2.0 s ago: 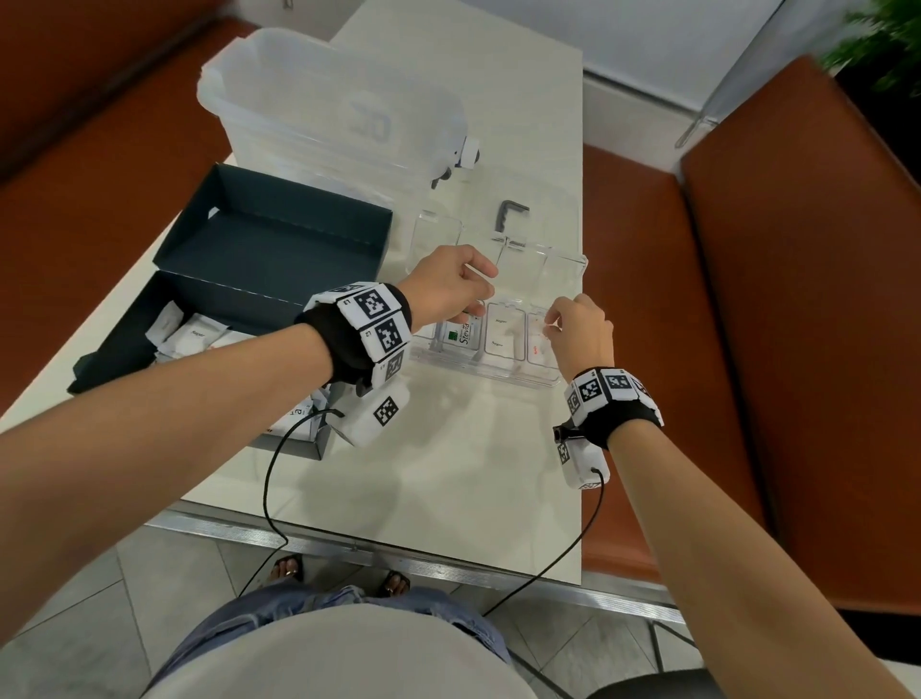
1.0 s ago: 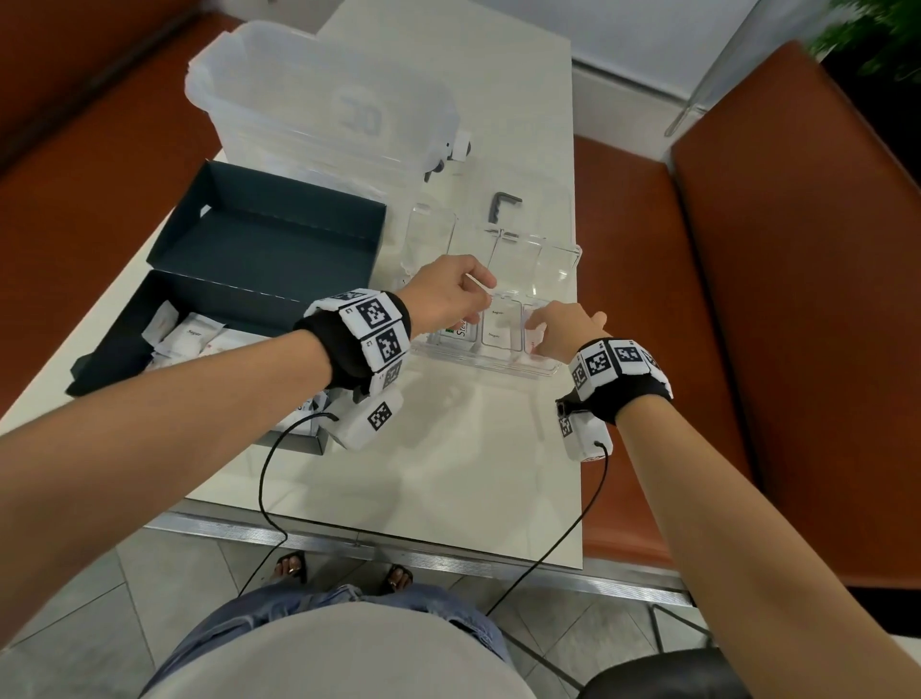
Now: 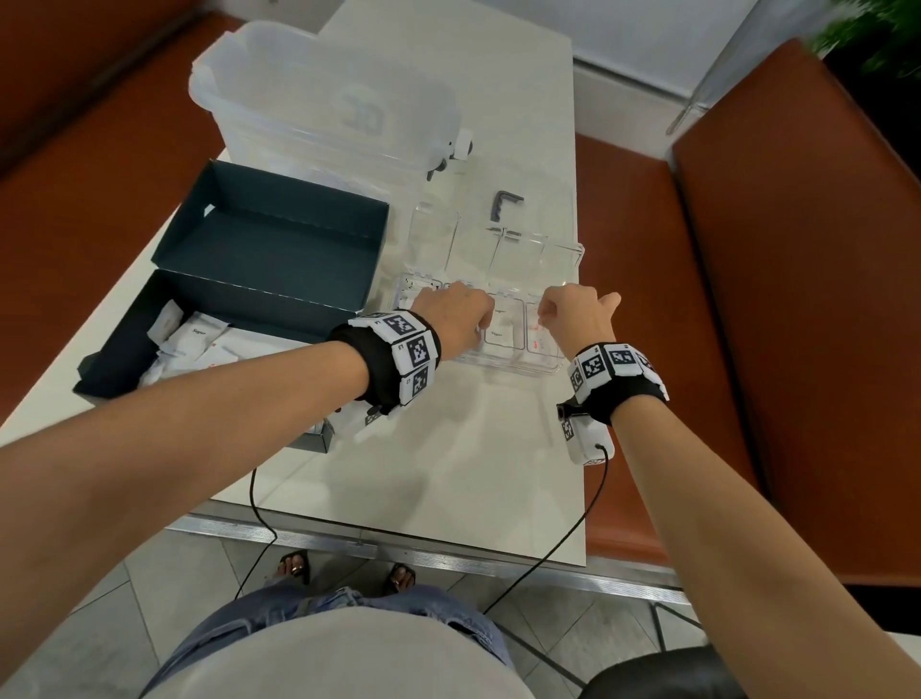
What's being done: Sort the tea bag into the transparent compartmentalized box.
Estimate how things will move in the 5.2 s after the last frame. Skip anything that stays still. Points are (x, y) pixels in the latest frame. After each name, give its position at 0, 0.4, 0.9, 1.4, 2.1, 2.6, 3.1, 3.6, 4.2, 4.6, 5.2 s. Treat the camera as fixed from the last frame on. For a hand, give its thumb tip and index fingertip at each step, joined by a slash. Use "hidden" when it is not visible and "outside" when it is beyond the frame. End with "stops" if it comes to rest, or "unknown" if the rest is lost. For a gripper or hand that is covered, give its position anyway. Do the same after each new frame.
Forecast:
bunch of white sachets: hidden hidden hidden hidden hidden (189, 377) (201, 303) (270, 197) (388, 236) (408, 239) (422, 231)
white and green Stevia sachet: hidden hidden hidden hidden hidden hidden hidden hidden hidden (452, 257) (467, 275)
left hand: (472, 326)/(483, 327) (474, 315)/(484, 310) (306, 268)/(313, 265) (139, 307)/(136, 267) (142, 319)/(141, 294) (146, 318)/(144, 292) (147, 321)/(151, 293) (188, 85)/(288, 156) (405, 215)/(427, 224) (434, 226)/(446, 247) (453, 264)/(448, 258)
right hand: (559, 308)/(543, 315) (568, 281)/(552, 282) (325, 262)/(317, 265) (225, 371)/(247, 330) (171, 399)/(189, 375) (162, 383)/(178, 364) (203, 303)/(208, 297) (275, 196)/(267, 192) (380, 249)/(406, 216) (465, 260)/(463, 249) (481, 256)/(478, 246)

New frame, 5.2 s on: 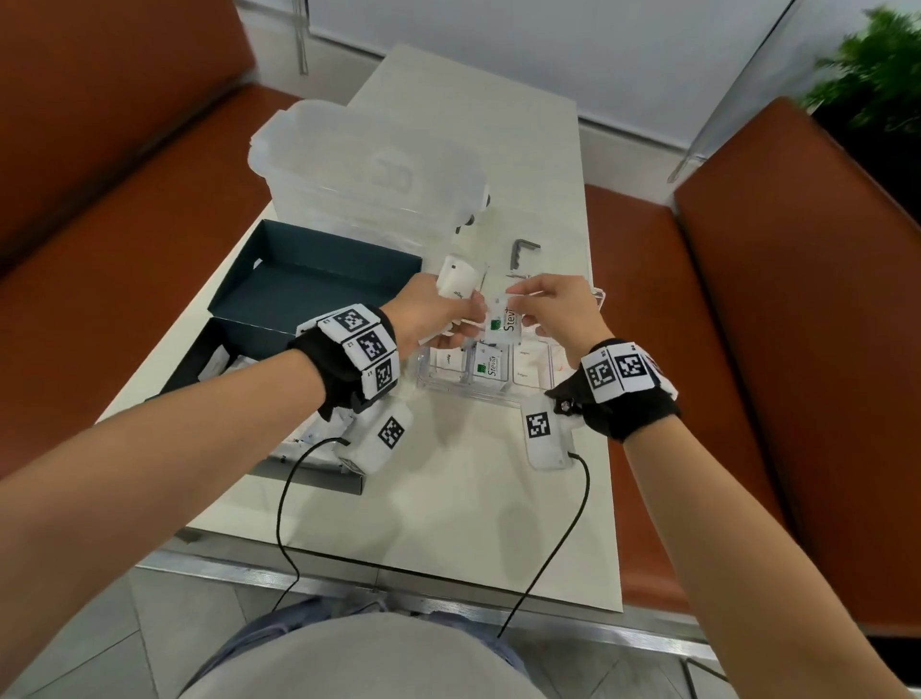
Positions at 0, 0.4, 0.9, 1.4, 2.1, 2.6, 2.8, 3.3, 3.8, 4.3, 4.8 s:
bunch of white sachets: (458, 281) (434, 283) (427, 280) (444, 305) (474, 280) (487, 284) (477, 282) (472, 280) (472, 305) (478, 314) (470, 282)
white and green Stevia sachet: (502, 321) (487, 355) (485, 362) stops
white sachet with dark lettering: hidden hidden hidden hidden (511, 315) (541, 352) (531, 361) stops
left hand: (487, 311)/(481, 305) (463, 307)/(461, 304) (458, 298)/(455, 301) (444, 268)/(468, 294) (499, 306)/(490, 299) (508, 302)/(502, 305) (500, 301)/(495, 304) (495, 300)/(490, 303) (476, 247)/(500, 304) (499, 292)/(511, 315) (502, 297)/(498, 292)
right hand: (511, 303)/(508, 294) (505, 331)/(493, 332) (496, 343)/(486, 339) (480, 281)/(480, 273) (518, 300)/(524, 299) (548, 341)/(543, 334) (541, 348)/(535, 351) (536, 375)/(527, 366) (532, 358)/(527, 348) (496, 307)/(506, 291) (511, 303)/(523, 297)

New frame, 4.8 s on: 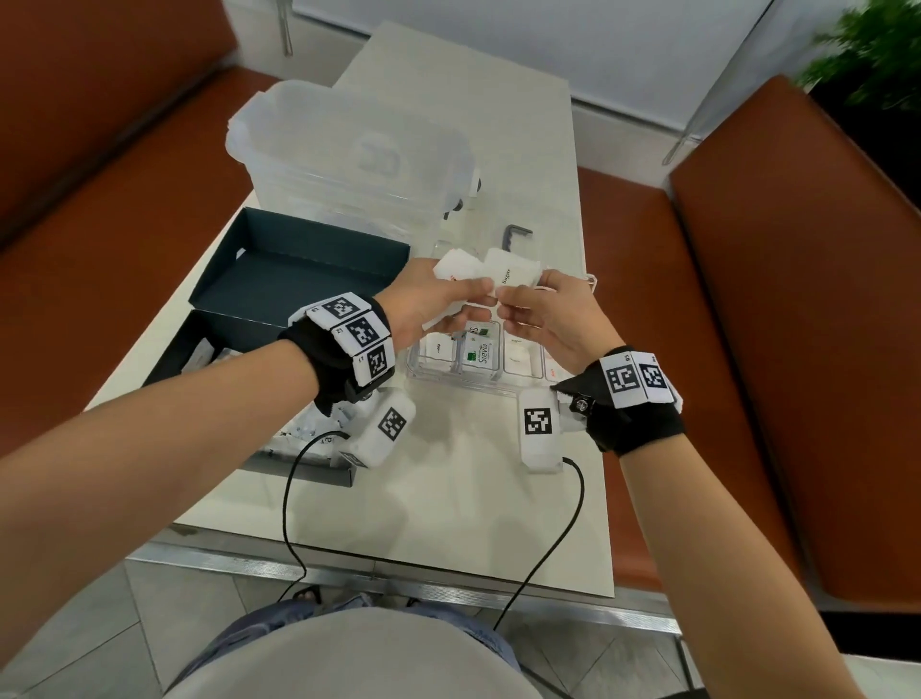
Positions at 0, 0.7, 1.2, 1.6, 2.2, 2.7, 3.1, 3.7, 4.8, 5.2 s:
bunch of white sachets: (458, 270) (470, 264) (460, 266) (456, 283) (457, 294) (428, 243) (412, 242) (376, 242) (376, 246) (383, 267)
white sachet with dark lettering: (511, 271) (523, 351) stops
white sachet with black label: hidden hidden hidden hidden hidden (470, 256) (450, 278) (436, 340) stops
left hand: (490, 284)/(486, 280) (494, 281)/(486, 281) (485, 280)/(479, 283) (458, 209)/(495, 277) (472, 213)/(505, 274) (464, 257)/(461, 259) (448, 264)/(438, 263) (408, 257)/(403, 262) (409, 263)/(403, 265) (379, 207)/(411, 268)
right hand: (499, 290)/(511, 284) (541, 334)/(534, 337) (531, 362)/(524, 354) (527, 361)/(519, 357) (455, 297)/(469, 281) (473, 275)/(486, 260) (459, 257)/(459, 249) (455, 323)/(447, 325) (435, 355)/(429, 347) (436, 318)/(431, 312)

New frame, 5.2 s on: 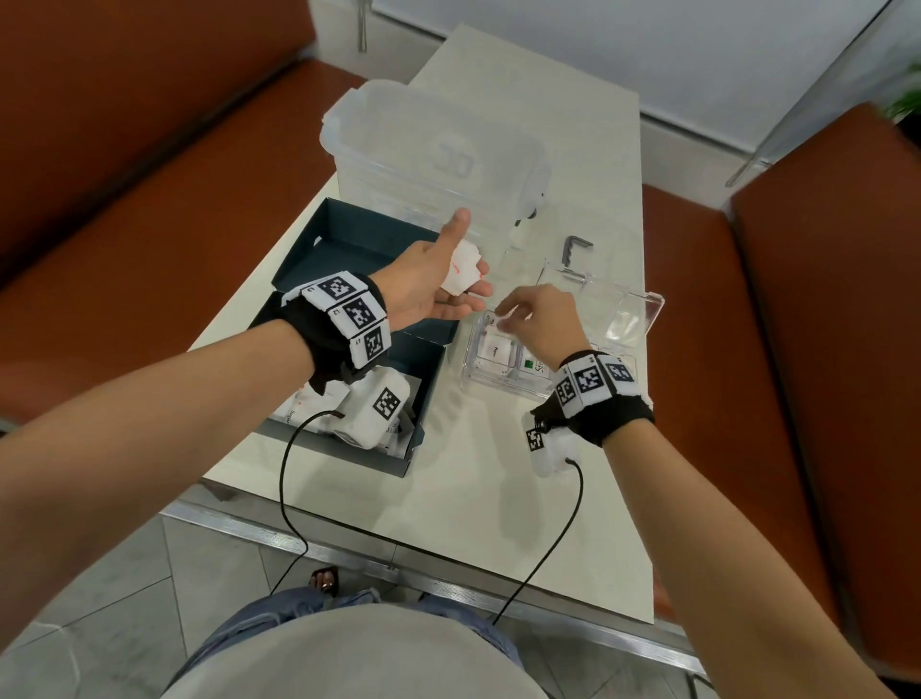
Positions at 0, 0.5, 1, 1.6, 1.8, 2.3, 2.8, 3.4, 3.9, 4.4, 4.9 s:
bunch of white sachets: (462, 268) (496, 274) (512, 270) (537, 270) (535, 272) hidden hidden hidden hidden hidden hidden
white sachet with red lettering: hidden hidden (565, 269) (549, 277) (545, 278) (578, 287) (651, 350) (622, 380) (623, 384) hidden hidden
left hand: (468, 210)/(487, 271) (497, 248)/(526, 275) (513, 258)/(532, 266) (551, 279)/(561, 275) (547, 280)/(562, 290) (562, 305)/(584, 306) (597, 325)/(599, 327) (588, 344)/(587, 345) (596, 384)/(615, 374) (581, 402)/(608, 397) (579, 407)/(608, 394)
right hand: (500, 322)/(496, 316) (506, 271)/(518, 276) (567, 271)/(578, 259) (546, 282)/(552, 281) (542, 282)/(554, 267) (576, 269)/(570, 263) (651, 332)/(643, 327) (631, 357)/(627, 362) (635, 352)/(634, 356) (633, 363)/(628, 363) (624, 357)/(619, 356)

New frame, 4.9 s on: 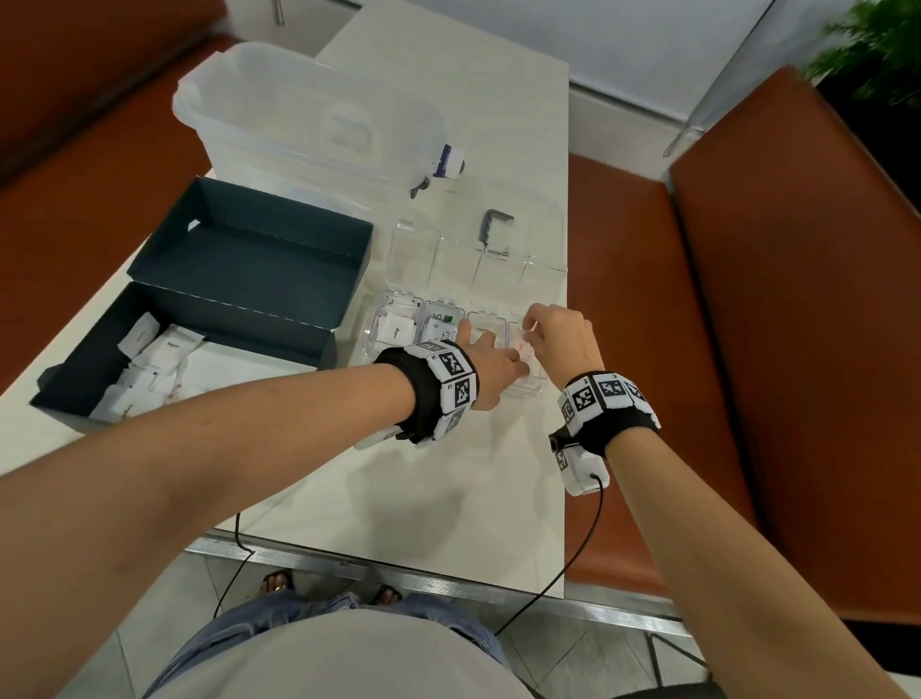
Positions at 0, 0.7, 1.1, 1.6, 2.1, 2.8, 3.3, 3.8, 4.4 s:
bunch of Stevia sachets: hidden hidden hidden hidden (270, 411) (249, 354) (237, 244) (387, 233) (361, 247)
white and green Stevia sachet: hidden hidden hidden hidden hidden hidden hidden (395, 264) (440, 332)
left hand: (485, 385)/(518, 370) (506, 377)/(532, 353) (438, 253)/(462, 229) (161, 295)/(181, 286) (118, 327)/(128, 304) (130, 329)/(130, 312) (227, 224)/(266, 245) (419, 239)/(422, 239) (394, 246)/(393, 257)
right hand: (533, 330)/(529, 330) (541, 316)/(531, 318) (522, 211)/(509, 210) (219, 356)/(215, 344) (261, 406)/(264, 397) (242, 346)/(255, 346) (254, 246)/(238, 239) (410, 245)/(425, 227) (458, 309)/(456, 310)

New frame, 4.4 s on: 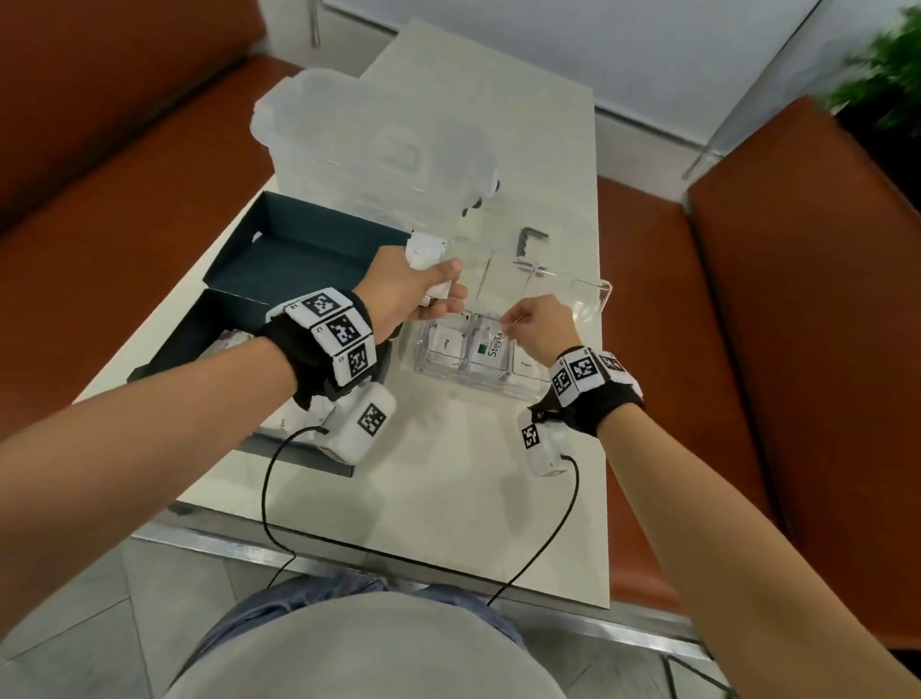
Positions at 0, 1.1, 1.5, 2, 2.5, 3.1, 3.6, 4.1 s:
bunch of Stevia sachets: (427, 262) (457, 264) (460, 280) (471, 293) stops
white sachet with red lettering: hidden (487, 290) (595, 318) (573, 361) (569, 364) (576, 356) (568, 368) (567, 369)
left hand: (460, 262)/(455, 272) (486, 271)/(495, 276) (475, 276)/(492, 284) (486, 290)/(503, 298) stops
right hand: (508, 323)/(504, 324) (502, 279)/(506, 271) (598, 310)/(586, 298) (591, 341)/(583, 340) (583, 349)/(575, 348) (598, 330)/(584, 329) (581, 359)/(555, 359) (563, 380)/(559, 374)

